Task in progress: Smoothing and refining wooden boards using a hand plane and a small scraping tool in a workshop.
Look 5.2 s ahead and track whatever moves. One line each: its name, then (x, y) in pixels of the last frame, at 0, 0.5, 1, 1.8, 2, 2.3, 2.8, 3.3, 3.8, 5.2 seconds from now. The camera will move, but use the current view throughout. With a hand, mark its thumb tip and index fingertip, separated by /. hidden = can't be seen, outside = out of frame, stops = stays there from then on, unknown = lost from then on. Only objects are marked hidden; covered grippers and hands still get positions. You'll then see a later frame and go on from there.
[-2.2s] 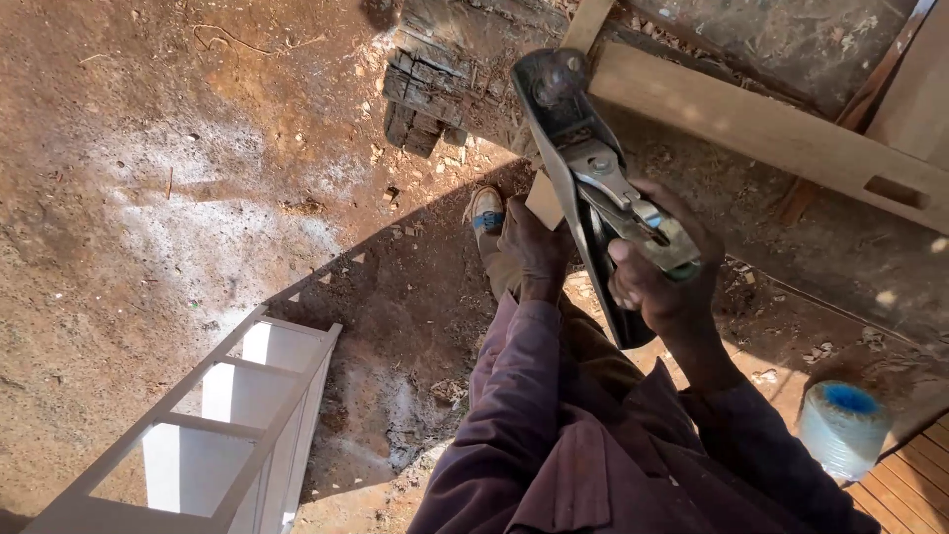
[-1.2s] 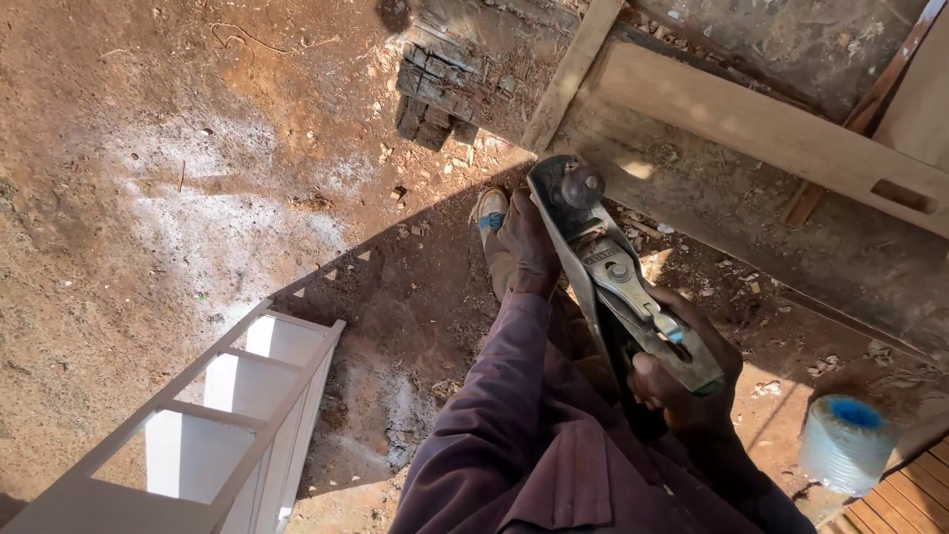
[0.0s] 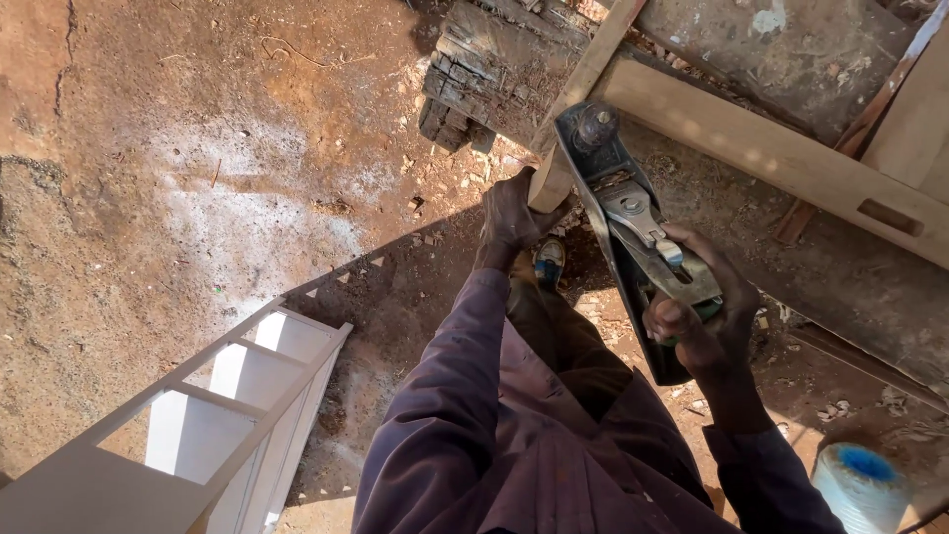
metal hand plane: (632, 225) (564, 141) (569, 150) (572, 137) (596, 239) (575, 124) (583, 168) (589, 213) (600, 241) (608, 257)
wooden post with shaped end: (550, 184) (542, 192) (543, 192) (546, 185) (537, 203) (552, 186) (547, 202) hidden hidden (543, 202)
left hand: (567, 204)/(539, 184) (563, 205)/(541, 179) (557, 210)/(541, 192) (564, 205)/(541, 182) (565, 213)/(544, 192) (562, 206)/(539, 186) (560, 213)/(548, 186) (562, 208)/(527, 211) (567, 215)/(546, 192) (567, 218)/(552, 186)
right hand: (656, 313)/(665, 237) (571, 212)/(599, 158) (572, 234)/(599, 179) (583, 191)/(602, 141) (613, 319)/(633, 269) (591, 182)/(604, 124) (609, 222)/(609, 165) (622, 278)/(627, 216) (617, 312)/(633, 253) (623, 329)/(650, 276)

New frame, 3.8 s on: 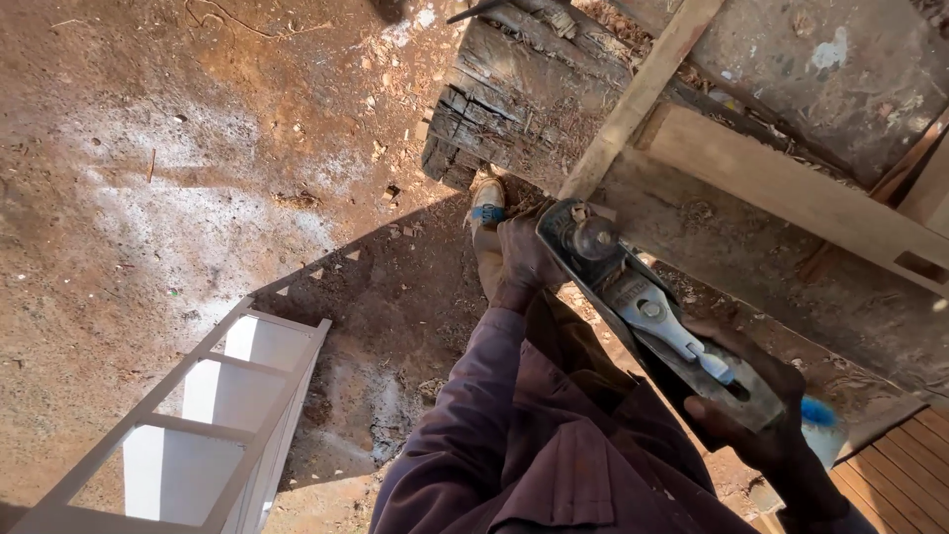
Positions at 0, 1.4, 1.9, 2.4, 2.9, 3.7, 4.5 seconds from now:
metal hand plane: (649, 314) (653, 325) (728, 212) (642, 297) (629, 267) (630, 332) (634, 280)
wooden post with shaped end: hidden (559, 230) (574, 215) (556, 228) (558, 230) (584, 203) (556, 235)
right hand: (674, 401)/(687, 330) (678, 415)/(699, 346) (773, 325)/(775, 237) (645, 373)/(669, 335) (630, 348)/(660, 295) (636, 418)/(666, 358) (655, 350)/(669, 289)

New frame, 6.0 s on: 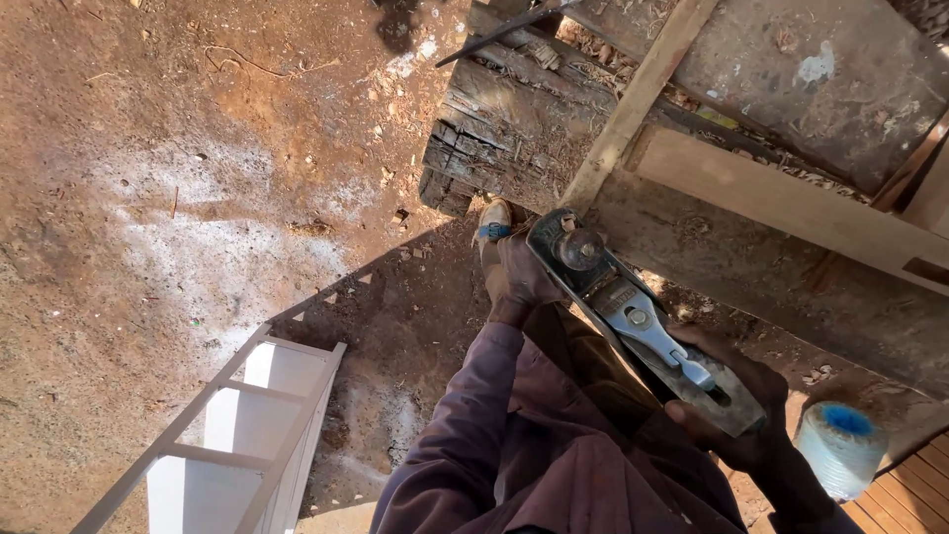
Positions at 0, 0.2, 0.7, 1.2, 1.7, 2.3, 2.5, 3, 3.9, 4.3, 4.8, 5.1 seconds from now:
metal hand plane: (635, 317) (606, 229) (598, 240) (683, 254) (651, 301) (633, 341) (580, 225) (679, 254) (659, 272) (648, 287) (631, 296) (693, 235)
wooden post with shaped end: hidden (560, 255) (546, 254) (568, 243) (559, 250) (550, 250) (547, 250) (567, 239) (575, 241) (573, 248) (573, 262) (579, 233)
left hand: (577, 253)/(552, 244) (582, 271)/(553, 237) (572, 265)/(549, 217) (579, 268)/(565, 228) (582, 261)/(562, 248) (573, 269)/(560, 238) (567, 258)/(546, 221) (580, 273)/(558, 235) (592, 269)/(573, 262) (595, 267)/(579, 249) (590, 283)/(572, 256) (593, 271)/(564, 244)
right hand: (665, 400)/(681, 336) (625, 317)/(640, 246) (648, 314)/(645, 239) (748, 357)/(732, 264) (698, 407)/(688, 312) (675, 431)/(682, 359) (607, 299)/(613, 237) (712, 342)/(720, 272) (676, 343)/(694, 287) (660, 359)/(688, 307) (650, 375)/(675, 325) (723, 323)/(735, 243)

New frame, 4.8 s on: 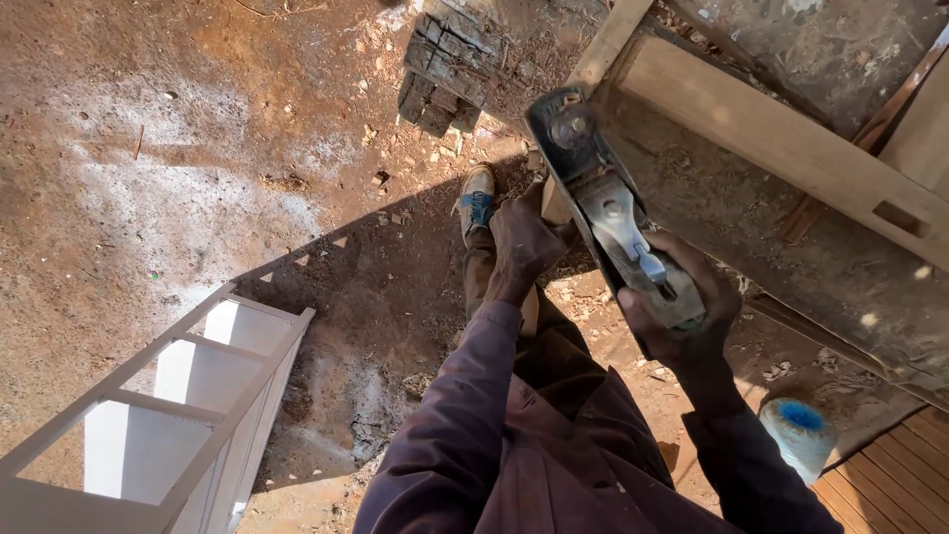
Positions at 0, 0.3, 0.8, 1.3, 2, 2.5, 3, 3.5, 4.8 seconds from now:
metal hand plane: (611, 215) (677, 125) (619, 237) (609, 215) (610, 213) (671, 84) (603, 213) (584, 174) (593, 262)
wooden post with shaped end: (555, 202) (562, 174) (545, 194) (546, 201) (538, 198) (559, 179) (541, 198) (542, 197) (594, 162)
left hand: (570, 222)/(554, 196) (574, 214)/(546, 186) (558, 213)/(547, 184) (562, 214)/(550, 189) (559, 215)/(547, 171) (570, 209)/(548, 169) (565, 217)/(542, 176) (562, 209)/(546, 182) (555, 218)/(547, 195)
right hand: (625, 296)/(653, 245) (702, 212)/(719, 140) (635, 323)/(659, 270) (624, 301)/(652, 246) (630, 307)/(654, 248) (692, 192)/(716, 98) (617, 305)/(640, 246) (600, 270)/(625, 209) (597, 353)/(625, 294)

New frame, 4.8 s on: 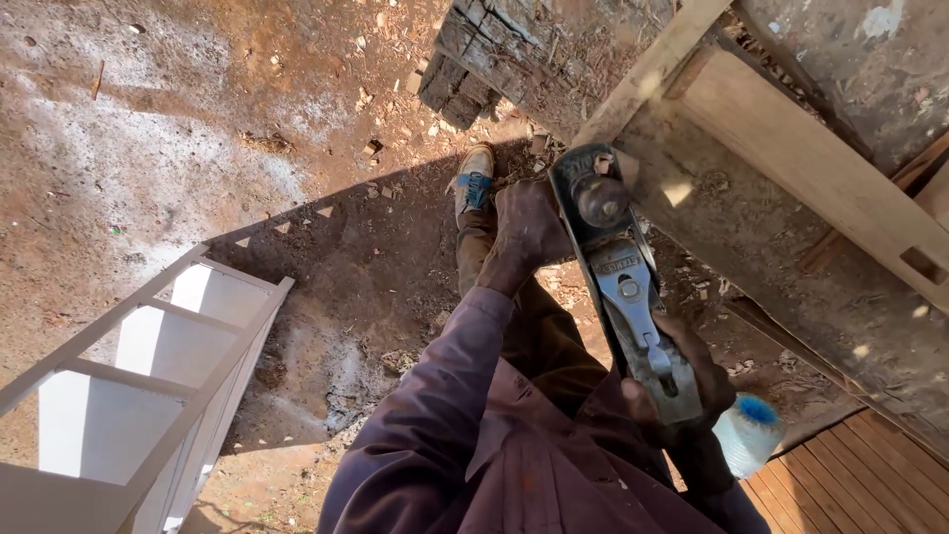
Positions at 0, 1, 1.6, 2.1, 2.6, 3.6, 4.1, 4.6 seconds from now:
metal hand plane: (626, 285) (612, 281) (593, 284) (613, 278) (609, 282) (645, 260) (643, 279) (640, 280)
wooden post with shaped end: (624, 169) (628, 168) (619, 164) (624, 163) (629, 162) (563, 207) (563, 210) (623, 182)
left hand: (576, 224)/(569, 198) (579, 217)/(560, 202) (578, 212)/(561, 202) (584, 223)/(569, 205) (583, 216)/(566, 206) (578, 230)/(557, 209) (589, 224)/(558, 207) (599, 228)/(550, 216)
right hand: (622, 381)/(656, 322) (596, 373)/(641, 320) (578, 374)/(616, 323) (602, 367)/(643, 316) (599, 372)/(634, 326) (667, 354)/(688, 294) (657, 377)/(686, 317) (650, 374)/(685, 313)

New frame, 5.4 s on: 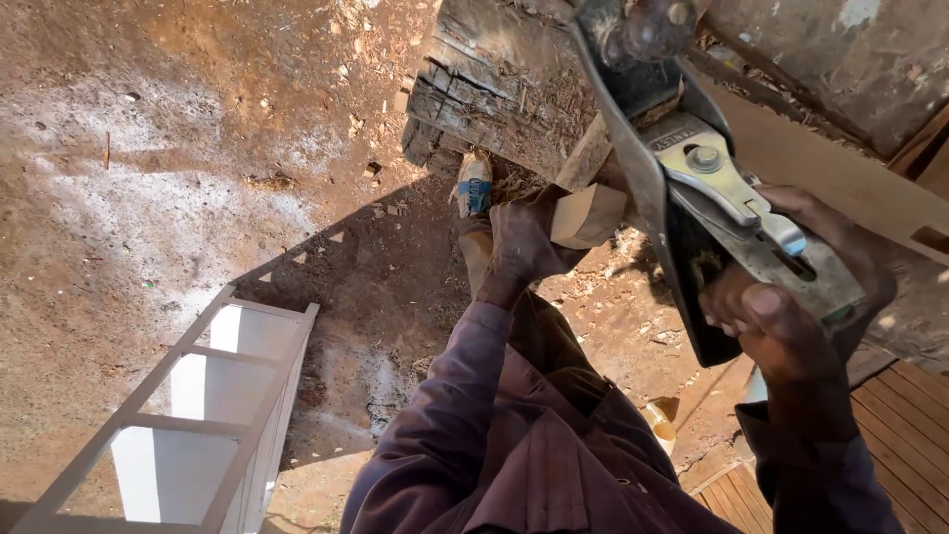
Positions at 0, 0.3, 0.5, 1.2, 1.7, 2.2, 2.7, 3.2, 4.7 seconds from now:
metal hand plane: (703, 171) (654, 261) (631, 276) (626, 257) (644, 310) (713, 148) (629, 256) (600, 213) (663, 146)
wooden post with shaped end: (587, 217) (562, 223) (559, 225) (552, 231) (565, 223) (579, 214) (555, 223) stops
left hand: (592, 237)/(568, 207) (584, 235)/(566, 198) (575, 237)/(529, 240) (571, 242)/(549, 221) (588, 247)/(549, 232) (588, 234)/(568, 188) (580, 242)/(560, 204) (564, 233)/(552, 207) (571, 245)/(545, 204)
right hand: (752, 284)/(760, 200) (687, 370)/(705, 296) (667, 370)/(682, 304) (651, 359)/(675, 283) (672, 408)/(696, 338) (748, 263)/(759, 174) (637, 357)/(671, 297) (605, 320)/(640, 260) (680, 255)/(702, 157)

